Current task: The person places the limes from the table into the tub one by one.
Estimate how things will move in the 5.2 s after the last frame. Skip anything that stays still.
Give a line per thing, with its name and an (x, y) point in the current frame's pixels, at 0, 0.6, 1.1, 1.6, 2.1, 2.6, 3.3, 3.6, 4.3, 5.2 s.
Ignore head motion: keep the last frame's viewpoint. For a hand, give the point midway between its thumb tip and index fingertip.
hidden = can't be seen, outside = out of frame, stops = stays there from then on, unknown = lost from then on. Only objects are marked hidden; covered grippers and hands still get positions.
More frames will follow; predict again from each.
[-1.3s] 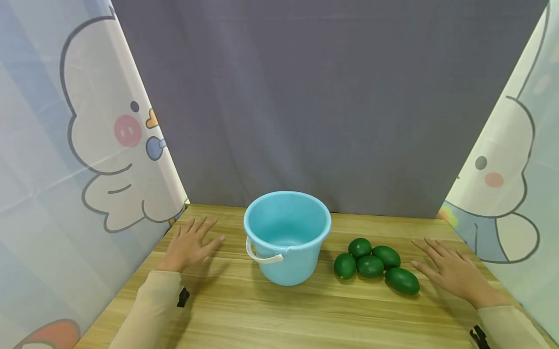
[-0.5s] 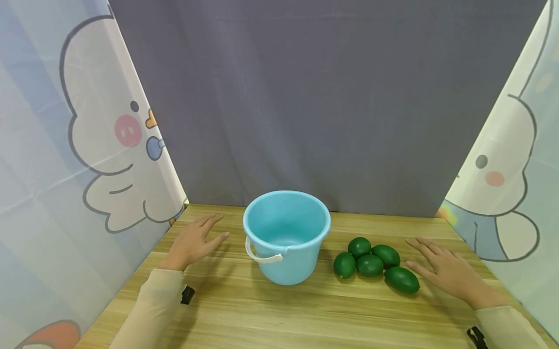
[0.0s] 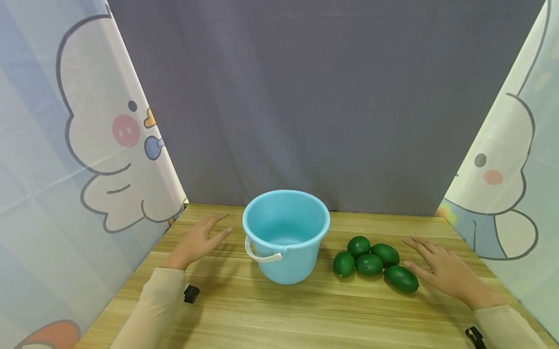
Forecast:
left hand: (225, 224) (230, 222) (237, 219) (239, 216) (242, 213) (244, 213) stops
right hand: (409, 257) (405, 259) (403, 263) (401, 266) (398, 271) (397, 276) (394, 283) stops

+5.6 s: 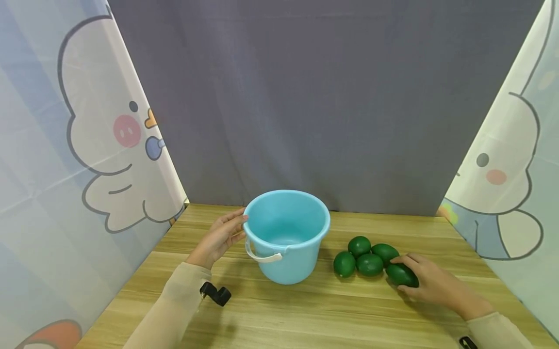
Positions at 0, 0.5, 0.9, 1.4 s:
green lime: (403, 275) (403, 271) (403, 268) (401, 263)
right hand: (400, 282) (401, 278) (400, 274) (399, 267)

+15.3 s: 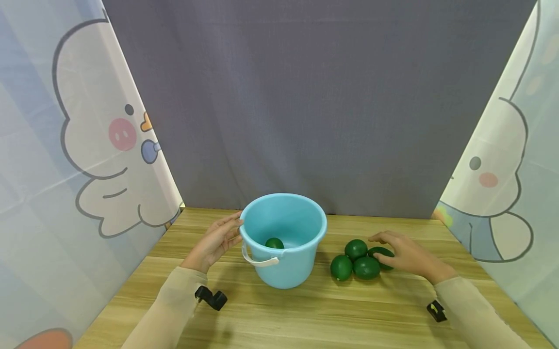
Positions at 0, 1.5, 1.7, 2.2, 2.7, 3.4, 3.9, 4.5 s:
right hand: (376, 253) (383, 264) (382, 265) (382, 263) (382, 262) (383, 260) (384, 258) (382, 255)

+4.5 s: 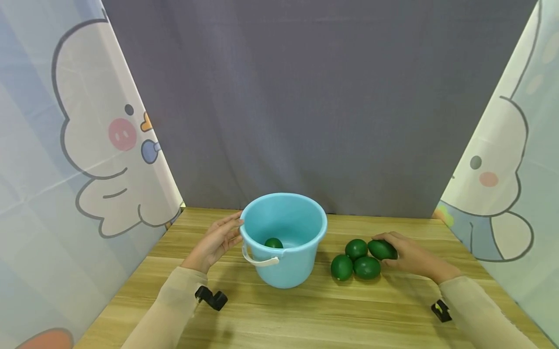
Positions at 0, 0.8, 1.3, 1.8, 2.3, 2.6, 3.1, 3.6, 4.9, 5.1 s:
green lime: (383, 250) (375, 245) (371, 241) (367, 237) (364, 233) (362, 231) (358, 227) (353, 223) (343, 214) (339, 212)
right hand: (383, 255) (374, 251) (370, 247) (366, 242) (364, 239) (361, 236) (357, 231) (353, 228) (341, 218) (338, 217)

